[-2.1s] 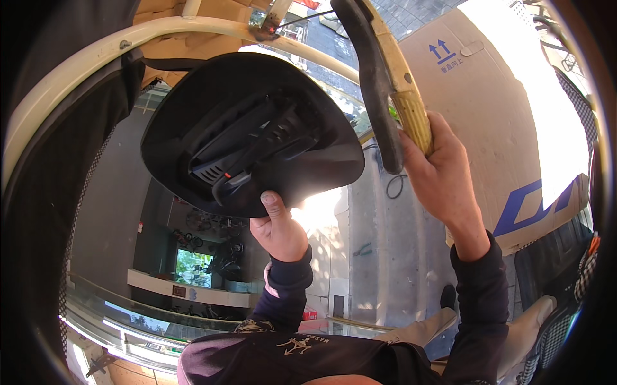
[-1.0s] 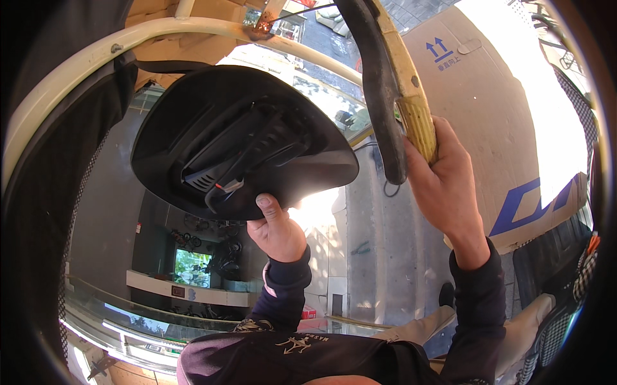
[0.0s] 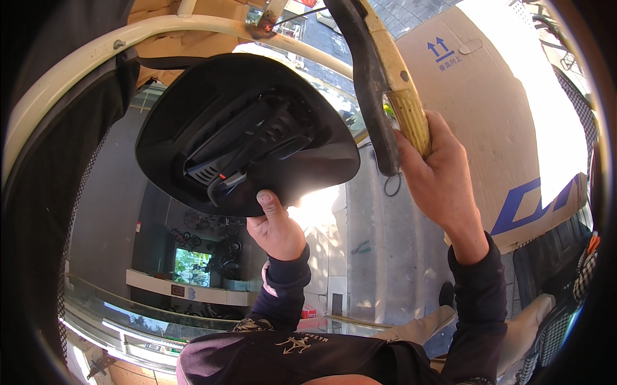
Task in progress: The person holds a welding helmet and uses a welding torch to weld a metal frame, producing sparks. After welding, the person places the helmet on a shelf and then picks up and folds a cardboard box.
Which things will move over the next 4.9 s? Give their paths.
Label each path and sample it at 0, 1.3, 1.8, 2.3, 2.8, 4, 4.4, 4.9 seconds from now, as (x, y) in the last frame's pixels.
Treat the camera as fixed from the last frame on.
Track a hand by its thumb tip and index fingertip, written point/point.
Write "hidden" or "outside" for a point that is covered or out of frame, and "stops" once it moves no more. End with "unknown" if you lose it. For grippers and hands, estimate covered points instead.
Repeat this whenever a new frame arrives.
yellow welding electrode holder: (391, 79) (410, 68) (400, 62) (397, 62) (419, 67) (394, 53) (393, 52) (417, 63)
right hand: (397, 136)/(405, 123) (417, 121)/(425, 117) (411, 119)/(419, 116) (411, 119)/(416, 112) (429, 123)/(432, 110) (413, 106)/(424, 104) (412, 107)/(423, 105) (426, 118)/(431, 110)

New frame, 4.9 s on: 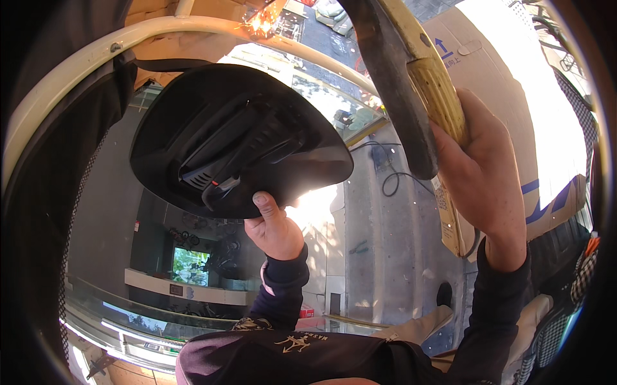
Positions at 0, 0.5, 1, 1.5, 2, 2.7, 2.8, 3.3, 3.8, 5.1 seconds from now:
yellow welding electrode holder: (416, 65) (401, 58) (398, 57) (396, 57) (384, 57) (389, 56) (389, 56) (388, 57) (386, 58) (403, 62)
right hand: (425, 121)/(430, 113) (419, 115)/(426, 108) (414, 114)/(423, 108) (415, 115)/(424, 109) (411, 117)/(421, 116) (416, 115)/(428, 121) (414, 114)/(428, 120) (412, 115)/(426, 123) (408, 114)/(423, 121) (420, 119)/(429, 111)

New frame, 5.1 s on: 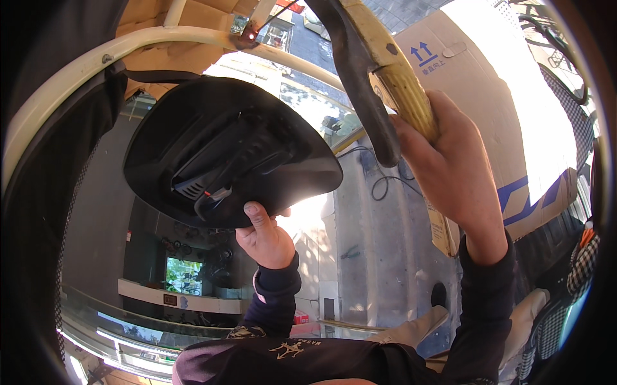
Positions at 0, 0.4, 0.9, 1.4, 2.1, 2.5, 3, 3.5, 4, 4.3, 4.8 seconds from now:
yellow welding electrode holder: (382, 67) (373, 66) (370, 66) (370, 67) (371, 67) (370, 66) (367, 67) (402, 70) (380, 69) (374, 67) (367, 66)
right hand: (399, 122)/(409, 114) (389, 122)/(402, 124) (387, 122)/(402, 124) (387, 123)/(402, 125) (389, 123)/(402, 125) (387, 123)/(402, 125) (384, 121)/(400, 122) (410, 127)/(414, 118) (398, 123)/(406, 115) (390, 119)/(399, 113) (384, 120)/(399, 123)

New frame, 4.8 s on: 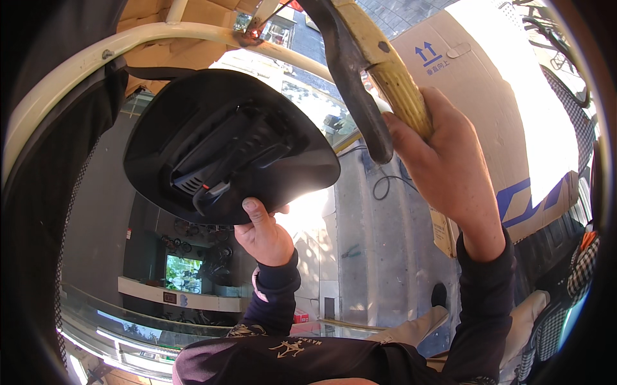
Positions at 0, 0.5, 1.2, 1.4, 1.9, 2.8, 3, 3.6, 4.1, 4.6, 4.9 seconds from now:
yellow welding electrode holder: (375, 65) (374, 65) (371, 66) (372, 66) (403, 63) (376, 66) stops
right hand: (392, 120)/(406, 123) (391, 120)/(406, 125) (388, 122)/(404, 125) (393, 124)/(405, 120) (416, 121)/(420, 113) (393, 121)/(404, 112) (393, 122)/(408, 121) (392, 121)/(409, 124) (390, 122)/(403, 115) (390, 122)/(407, 125) (389, 121)/(405, 122)

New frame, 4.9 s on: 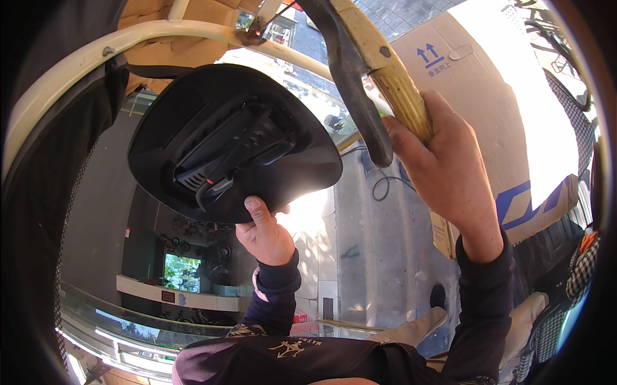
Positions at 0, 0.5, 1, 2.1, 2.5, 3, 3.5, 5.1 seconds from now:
black welding helmet: (232, 143) (231, 143) (234, 147) (233, 143) (233, 144) (241, 157) (296, 191) (330, 258)
yellow welding electrode holder: (376, 69) (393, 72) (387, 71) (375, 69) (372, 70) (444, 94) (470, 111) (332, 236)
left hand: (251, 202)/(261, 185) (250, 203)/(260, 184) (254, 203)/(262, 182) (252, 201)/(260, 182) (251, 200)/(261, 184) (260, 210)/(269, 191) (305, 234)/(321, 223) (340, 270)/(353, 257)
right hand: (393, 124)/(409, 125) (412, 134)/(415, 120) (407, 127)/(412, 117) (392, 125)/(405, 123) (390, 127)/(403, 123) (439, 144)/(440, 130) (464, 150)/(462, 138) (352, 264)/(352, 249)

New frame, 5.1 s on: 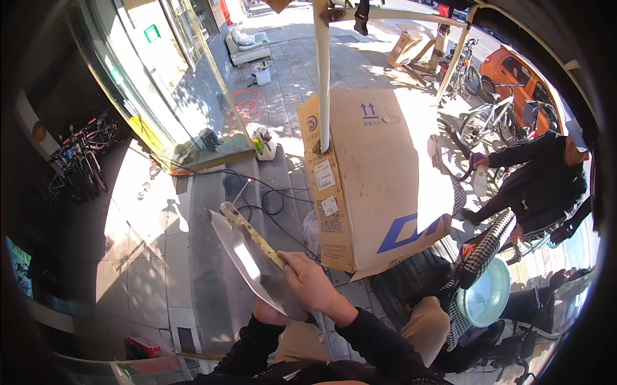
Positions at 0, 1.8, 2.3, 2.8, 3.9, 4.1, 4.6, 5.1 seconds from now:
black welding helmet: (251, 265) (149, 231) (133, 255) (126, 243) (203, 352) (215, 359) (217, 350) (189, 305)
yellow welding electrode holder: (256, 239) (178, 279) (175, 288) (155, 282) (189, 344) (199, 351) (202, 340) (215, 326)
green-handled pliers: (203, 279) (203, 279) (203, 279) (203, 279) (203, 279) (205, 281) (208, 284) (257, 291)
left hand: (266, 278)/(280, 263) (163, 261)/(166, 252) (145, 262)/(160, 252) (137, 265)/(145, 262) (215, 351)/(218, 351) (222, 356)/(231, 359) (225, 348)/(233, 350) (199, 319)/(203, 316)

